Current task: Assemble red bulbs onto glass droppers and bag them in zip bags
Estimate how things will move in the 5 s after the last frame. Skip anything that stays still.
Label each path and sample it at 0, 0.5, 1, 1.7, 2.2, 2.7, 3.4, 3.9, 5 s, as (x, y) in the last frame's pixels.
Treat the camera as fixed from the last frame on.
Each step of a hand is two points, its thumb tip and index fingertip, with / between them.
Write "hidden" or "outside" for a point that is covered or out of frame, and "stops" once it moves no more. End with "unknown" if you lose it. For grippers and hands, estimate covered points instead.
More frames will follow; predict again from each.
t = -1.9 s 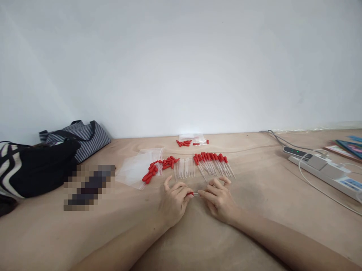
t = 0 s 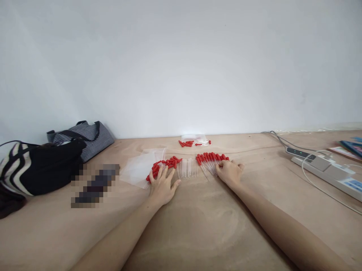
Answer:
glass dropper tube: hidden hidden hidden (200, 165) (205, 194) (203, 192) (200, 194) (200, 196) (200, 192)
left hand: (178, 180)/(175, 171) (166, 165)/(172, 162) (166, 163)/(171, 162) (188, 193)/(190, 189) (191, 195)/(194, 196) (192, 192)/(195, 194) (192, 193)/(193, 196) (195, 196)/(195, 199) (192, 193)/(193, 195)
right hand: (219, 164)/(218, 168) (201, 169)/(202, 172) (196, 167)/(200, 167) (201, 165)/(203, 171) (211, 196)/(207, 193) (207, 191)/(205, 193) (205, 196)/(199, 196) (204, 195)/(201, 199) (203, 192)/(201, 194)

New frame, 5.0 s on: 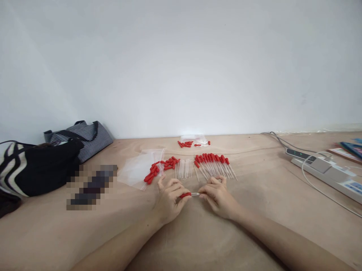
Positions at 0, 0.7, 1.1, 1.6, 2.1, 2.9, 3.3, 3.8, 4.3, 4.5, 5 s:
red rubber bulb: (186, 195) (191, 183) (228, 161) hidden hidden hidden hidden hidden hidden hidden hidden
glass dropper tube: (198, 194) (202, 183) hidden hidden hidden hidden hidden hidden hidden hidden hidden
red rubber bulb: hidden hidden hidden hidden hidden (158, 173) (161, 178) (166, 179) (171, 180) stops
left hand: (191, 195)/(191, 196) (188, 195)/(187, 178) (161, 177)/(160, 169) (157, 170)/(157, 170) (159, 168)/(155, 168) (162, 171)/(159, 174) (186, 195)/(190, 192) (186, 190)/(189, 191) (186, 190)/(190, 190) (189, 192)/(190, 195) (189, 193)/(190, 196)
right hand: (201, 194)/(199, 196) (206, 182)/(205, 185) (227, 163)/(226, 164) (221, 164)/(221, 164) (197, 170)/(200, 171) (204, 191)/(207, 192) (201, 192)/(198, 194) (203, 190)/(200, 194) (202, 193)/(194, 192) (200, 194)/(196, 195) (199, 193)/(196, 196)

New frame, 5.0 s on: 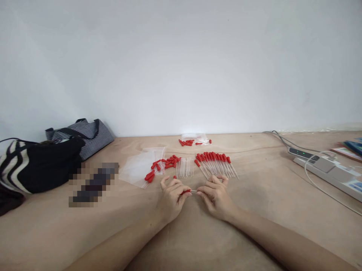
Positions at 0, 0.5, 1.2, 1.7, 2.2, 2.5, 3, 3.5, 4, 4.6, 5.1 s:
red rubber bulb: (187, 191) (189, 194) (185, 190) (203, 171) hidden hidden hidden hidden (194, 159) stops
glass dropper tube: (197, 192) (196, 195) (196, 190) hidden hidden hidden hidden hidden (200, 170) stops
red rubber bulb: hidden hidden hidden hidden hidden hidden (180, 161) (186, 193) (188, 194) stops
glass dropper tube: hidden hidden hidden hidden hidden hidden hidden (200, 159) (206, 194) (203, 191) (200, 192)
left hand: (190, 191)/(191, 194) (191, 193)/(192, 198) (189, 191)/(188, 191) (176, 183)/(175, 170) (173, 175)/(173, 171) (179, 161)/(178, 160) (180, 163)/(180, 163) (182, 196)/(184, 194) (188, 193)/(192, 193) stops
right hand: (200, 191)/(197, 195) (199, 194)/(196, 196) (196, 191)/(194, 190) (201, 170)/(202, 177) (196, 163)/(199, 166) (192, 166)/(197, 167) (194, 166)/(195, 166) (197, 159)/(198, 165) (213, 193)/(210, 196) (206, 190)/(203, 192) (203, 192)/(201, 194)

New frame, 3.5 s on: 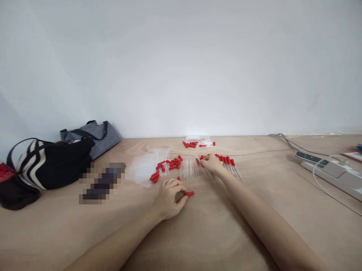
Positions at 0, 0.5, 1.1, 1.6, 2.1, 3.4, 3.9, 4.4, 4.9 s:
red rubber bulb: (189, 194) (192, 195) (191, 193) (192, 192) (192, 195) (194, 167) hidden hidden hidden
glass dropper tube: (204, 160) (210, 195) (207, 192) (204, 193) (202, 195) (204, 174) hidden hidden hidden
left hand: (186, 196)/(188, 195) (192, 194)/(196, 194) (191, 192)/(195, 194) (192, 192)/(196, 192) (193, 194)/(194, 197) (183, 184)/(182, 172) (175, 179)/(176, 178) (179, 155)/(182, 156) (180, 155)/(182, 154)
right hand: (200, 160)/(202, 167) (217, 195)/(214, 197) (209, 191)/(207, 193) (206, 193)/(204, 195) (208, 197)/(202, 196) (207, 177)/(207, 181) (202, 167)/(205, 171) (199, 168)/(200, 170) (198, 168)/(200, 170)

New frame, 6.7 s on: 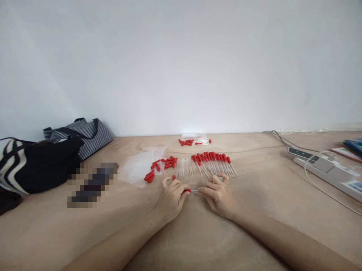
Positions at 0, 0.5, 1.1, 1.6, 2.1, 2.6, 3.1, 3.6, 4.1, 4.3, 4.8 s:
red rubber bulb: (187, 190) (187, 191) (186, 191) (186, 195) (184, 190) hidden hidden hidden hidden hidden (190, 158)
red rubber bulb: hidden hidden hidden hidden hidden hidden hidden (183, 189) (183, 192) (180, 201) (178, 201)
glass dropper tube: hidden hidden hidden hidden hidden hidden hidden hidden hidden (197, 166) (205, 192)
left hand: (187, 190)/(190, 193) (188, 191)/(190, 195) (189, 190)/(189, 193) (189, 194)/(190, 197) (188, 189)/(188, 189) (169, 169)/(169, 168) (174, 162)/(172, 165) (181, 190)/(178, 191) (183, 194)/(185, 197) (182, 190)/(178, 195) (177, 200)/(182, 204)
right hand: (202, 191)/(198, 194) (207, 189)/(199, 191) (202, 191)/(199, 192) (197, 191)/(200, 199) (202, 191)/(201, 194) (196, 164)/(196, 165) (195, 167)/(196, 170) (196, 166)/(195, 166) (193, 164)/(196, 166) (200, 167)/(202, 174) (215, 192)/(215, 192)

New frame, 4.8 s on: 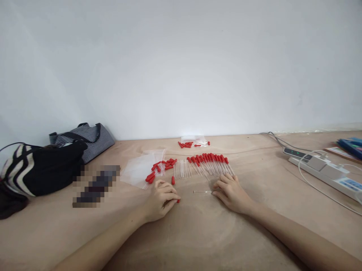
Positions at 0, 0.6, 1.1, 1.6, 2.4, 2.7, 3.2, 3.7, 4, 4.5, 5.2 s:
red rubber bulb: (178, 200) (183, 193) (189, 190) (188, 194) (187, 197) (186, 193) hidden hidden hidden hidden hidden
glass dropper tube: (204, 192) (203, 189) (201, 192) (198, 194) (197, 196) (196, 192) hidden hidden hidden hidden hidden
red rubber bulb: (173, 181) (173, 181) (170, 180) (163, 184) (156, 183) (156, 183) (159, 182) (162, 181) (174, 186) (164, 191) (177, 190)
glass dropper tube: hidden hidden hidden hidden hidden hidden hidden hidden hidden (182, 169) (205, 181)
left hand: (177, 199)/(182, 203) (184, 194)/(187, 194) (189, 192)/(193, 193) (190, 194)/(191, 198) (191, 197)/(190, 200) (190, 193)/(189, 197) (160, 181)/(158, 180) (156, 184)/(162, 181) (170, 191)/(178, 186) (159, 190)/(175, 187) (175, 193)/(181, 188)
right hand: (214, 191)/(214, 191) (207, 188)/(205, 191) (205, 192)/(202, 195) (206, 195)/(198, 195) (197, 194)/(200, 201) (197, 193)/(195, 195) (206, 163)/(205, 163) (199, 163)/(198, 163) (182, 165)/(185, 166) (183, 167)/(186, 168) (211, 186)/(206, 185)

